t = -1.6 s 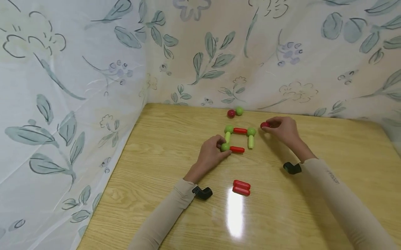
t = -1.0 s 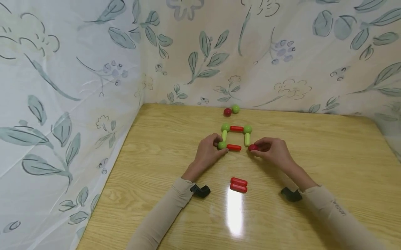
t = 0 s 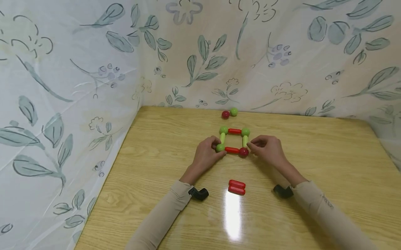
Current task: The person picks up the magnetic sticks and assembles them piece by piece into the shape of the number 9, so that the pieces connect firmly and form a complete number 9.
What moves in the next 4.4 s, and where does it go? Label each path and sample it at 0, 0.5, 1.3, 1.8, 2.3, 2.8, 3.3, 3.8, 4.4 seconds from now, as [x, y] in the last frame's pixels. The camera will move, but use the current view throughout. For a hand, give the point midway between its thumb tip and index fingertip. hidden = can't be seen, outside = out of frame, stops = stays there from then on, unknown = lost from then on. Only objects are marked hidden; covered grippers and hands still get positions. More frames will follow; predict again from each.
red magnetic stick: [237, 184] [237, 184] [237, 184] [237, 184] [237, 184] [237, 184] [237, 183] [243, 170] [247, 159]
right hand: [251, 145] [248, 140] [248, 138] [249, 139] [244, 166] [239, 182] [238, 186] [245, 174] [250, 159]

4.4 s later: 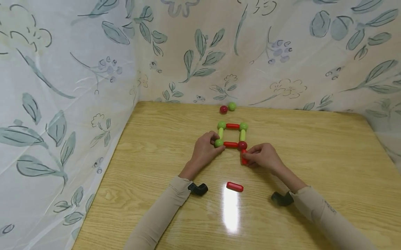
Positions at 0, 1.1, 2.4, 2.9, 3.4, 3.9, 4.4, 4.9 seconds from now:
red magnetic ball: [224, 110] [224, 110] [222, 108] [219, 111] [211, 120] [232, 160] [243, 165] [245, 164]
left hand: [223, 144] [223, 144] [227, 110] [222, 110] [214, 119] [233, 160] [245, 167] [246, 166]

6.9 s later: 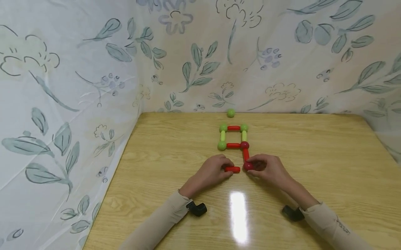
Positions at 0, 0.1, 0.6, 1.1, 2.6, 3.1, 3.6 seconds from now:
green magnetic ball: [231, 112] [231, 112] [231, 112] [231, 112] [226, 113] [211, 120] [218, 155]
left hand: [235, 171] [237, 170] [238, 168] [213, 139] [229, 113] [216, 120] [221, 154]

